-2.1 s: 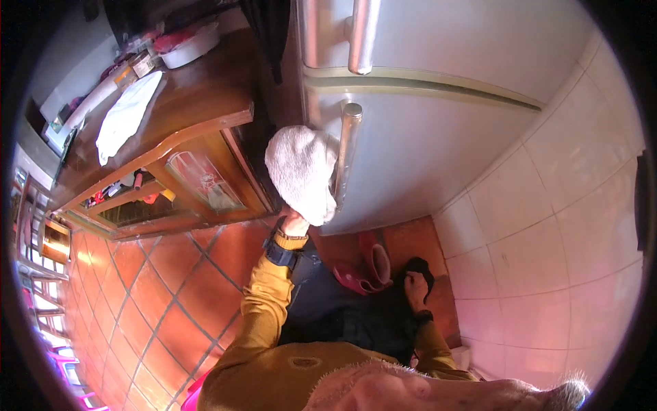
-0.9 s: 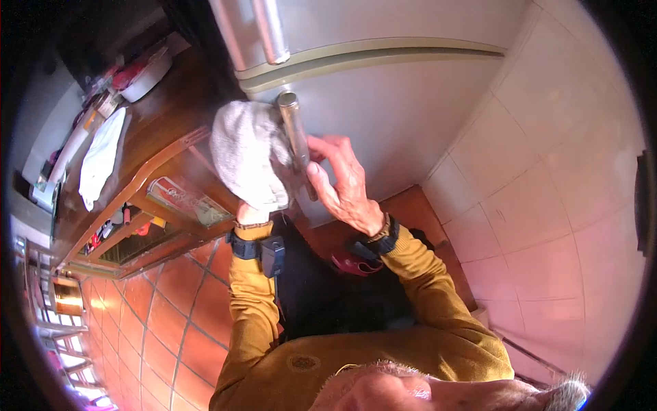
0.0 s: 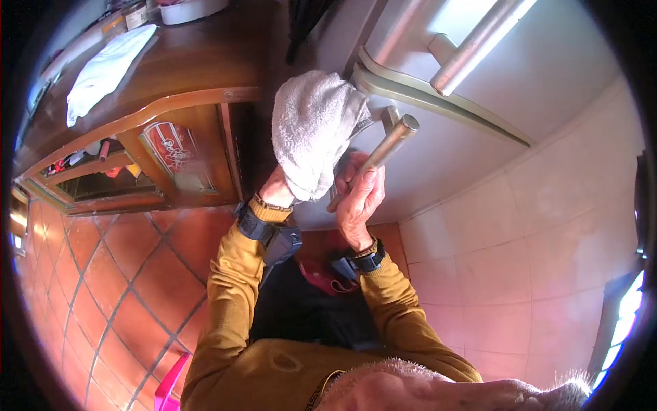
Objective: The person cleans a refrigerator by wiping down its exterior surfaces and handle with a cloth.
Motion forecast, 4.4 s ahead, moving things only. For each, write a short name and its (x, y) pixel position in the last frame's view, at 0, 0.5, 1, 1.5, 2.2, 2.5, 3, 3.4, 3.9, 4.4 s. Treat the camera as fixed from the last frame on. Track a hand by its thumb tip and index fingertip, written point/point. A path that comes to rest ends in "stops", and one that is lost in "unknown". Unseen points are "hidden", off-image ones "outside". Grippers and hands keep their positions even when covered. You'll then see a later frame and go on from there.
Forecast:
white-grey cleaning cloth: (313, 128) (295, 186) (350, 264) (401, 250) (397, 161) (406, 150) (412, 143) (410, 134) (403, 229) (389, 252)
left hand: (338, 151)/(334, 135) (330, 177)/(323, 168) (366, 290)/(388, 259) (349, 212)/(350, 194) (339, 183)/(341, 170) (341, 183)/(344, 166) (336, 184)/(334, 168) (329, 185)/(335, 176) (361, 243)/(356, 223) (380, 245)/(379, 237)
right hand: (374, 169)/(351, 161) (371, 168)/(352, 159) (382, 240)/(361, 221) (424, 235)/(409, 222) (394, 175)/(400, 164) (402, 168)/(410, 155) (405, 159)/(422, 145) (408, 146)/(422, 131) (431, 195)/(413, 192) (415, 210)/(387, 211)

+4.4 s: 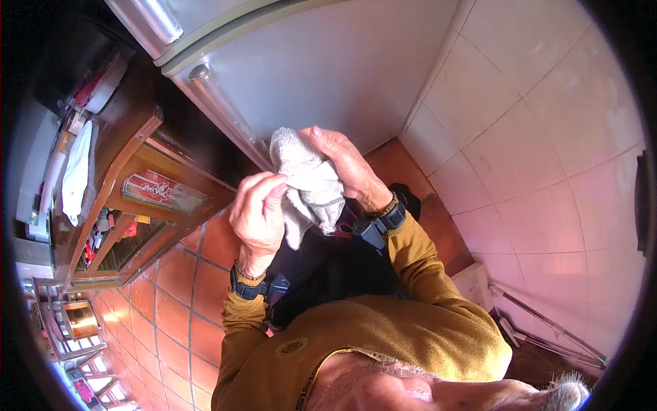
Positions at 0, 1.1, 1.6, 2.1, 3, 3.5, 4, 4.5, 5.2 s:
white-grey cleaning cloth: (306, 183) (318, 197) (326, 198) (296, 201) (285, 132) (236, 103) (212, 89) (223, 115) (250, 127)
left hand: (283, 181)/(277, 174) (268, 171)/(267, 162) (307, 222)/(308, 185) (285, 198)/(284, 169) (252, 150)/(242, 136) (261, 150)/(259, 146) (258, 151)/(257, 145) stops
right hand: (314, 125)/(294, 141) (329, 150)/(315, 161) (340, 139)/(316, 156) (337, 215)/(329, 180) (295, 104)/(287, 96) (234, 94)/(237, 81) (217, 90)/(217, 79) (223, 102)/(224, 92) (239, 97)/(239, 87)

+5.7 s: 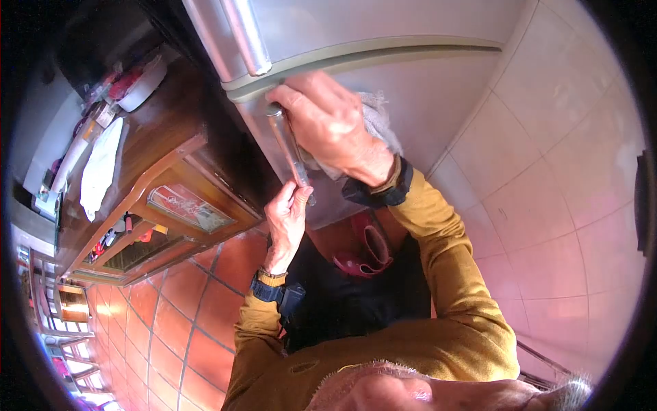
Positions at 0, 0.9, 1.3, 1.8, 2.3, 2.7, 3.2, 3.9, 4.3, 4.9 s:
white-grey cleaning cloth: (368, 123) (321, 148) (322, 146) (320, 135) (350, 130) (453, 96) (406, 137) (466, 87) (363, 156) (383, 97)
right hand: (300, 105)/(288, 93) (301, 109)/(284, 94) (306, 106)/(288, 93) (322, 89)/(306, 79) (361, 74)/(358, 64) (484, 59)/(487, 59) (360, 97)/(366, 87) (491, 55)/(492, 55) (351, 82)/(348, 71) (389, 64)/(393, 57)

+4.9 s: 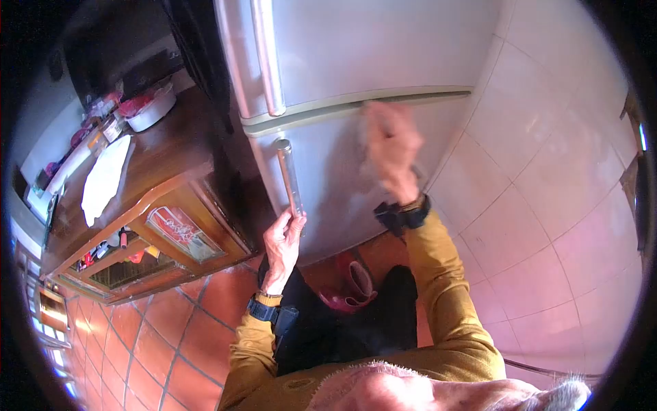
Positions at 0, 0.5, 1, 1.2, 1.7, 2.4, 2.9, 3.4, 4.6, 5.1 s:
white-grey cleaning cloth: (368, 139) (338, 217) (264, 213) (250, 175) (263, 154) (259, 178) (286, 247) (261, 182) (276, 202) (284, 225)
left hand: (301, 217)/(298, 207) (311, 236)/(301, 217) (228, 189)/(223, 170) (243, 148)/(233, 140) (262, 162)/(260, 150) (249, 149)/(242, 145) (280, 235)/(279, 229) (255, 158)/(246, 152) (278, 202)/(273, 193) (283, 215)/(278, 206)
right hand: (373, 112)/(376, 106) (333, 174)/(333, 162) (306, 177)/(303, 163) (288, 171)/(290, 151) (287, 171)/(288, 151) (286, 171)/(290, 152) (288, 173)/(289, 153) (289, 172)/(290, 153) (286, 177)/(287, 172) (285, 178)/(288, 164)

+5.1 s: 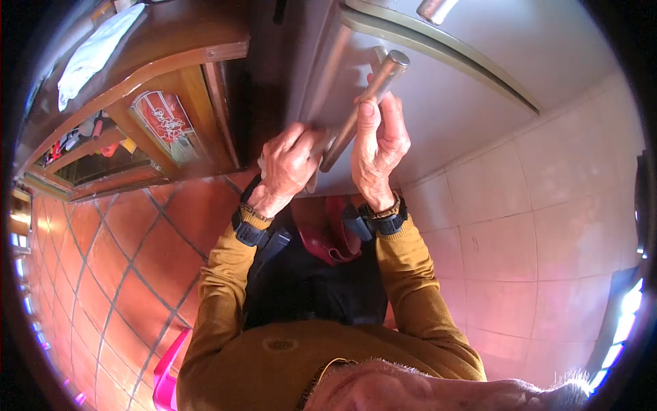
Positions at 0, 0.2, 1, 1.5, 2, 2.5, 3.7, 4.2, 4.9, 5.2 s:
white-grey cleaning cloth: (318, 156) (336, 101) (325, 142) (313, 129) (316, 74) (294, 159) (294, 205) (290, 203) (328, 174) (421, 220)
left hand: (319, 143)/(320, 130) (334, 75)/(331, 62) (326, 91)/(317, 100) (317, 78)/(309, 83) (335, 13)/(327, 9) (301, 124)/(294, 121) (286, 189)/(285, 187) (287, 181)/(286, 184) (317, 142)/(319, 120) (413, 218)/(423, 174)
right hand: (359, 101)/(369, 86) (359, 101)/(370, 85) (381, 107)/(382, 82) (385, 109)/(391, 82) (387, 110)/(389, 84) (386, 107)/(387, 82) (383, 103)/(399, 80) (388, 109)/(399, 84) (384, 134)/(410, 106) (404, 211)/(444, 171)

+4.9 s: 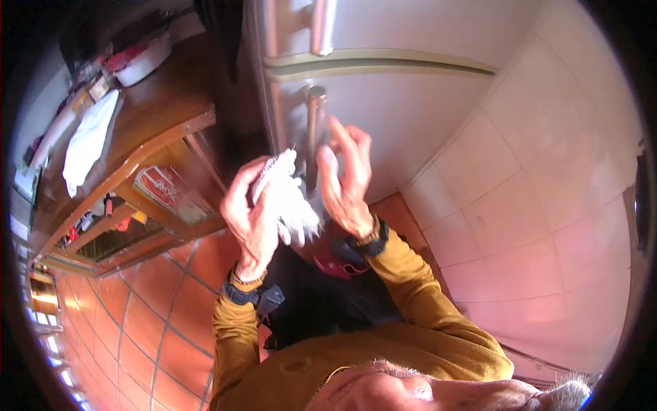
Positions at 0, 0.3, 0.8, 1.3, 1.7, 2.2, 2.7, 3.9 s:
white-grey cleaning cloth: (287, 197) (372, 210) (387, 153) (371, 108) (398, 107) (362, 92) (376, 91) (463, 104)
left hand: (270, 177)/(269, 160) (354, 210)/(363, 173) (315, 123)/(315, 117) (310, 124)/(313, 116) (311, 125)/(317, 122) (309, 126)/(316, 122) (311, 125)/(316, 122) (305, 126)/(314, 122)
right hand: (322, 153)/(333, 123) (358, 208)/(381, 164) (386, 126)/(396, 106) (335, 103)/(331, 83) (333, 100)/(324, 79) (340, 98)/(330, 80) (356, 95)/(346, 76) (476, 81)/(479, 74)

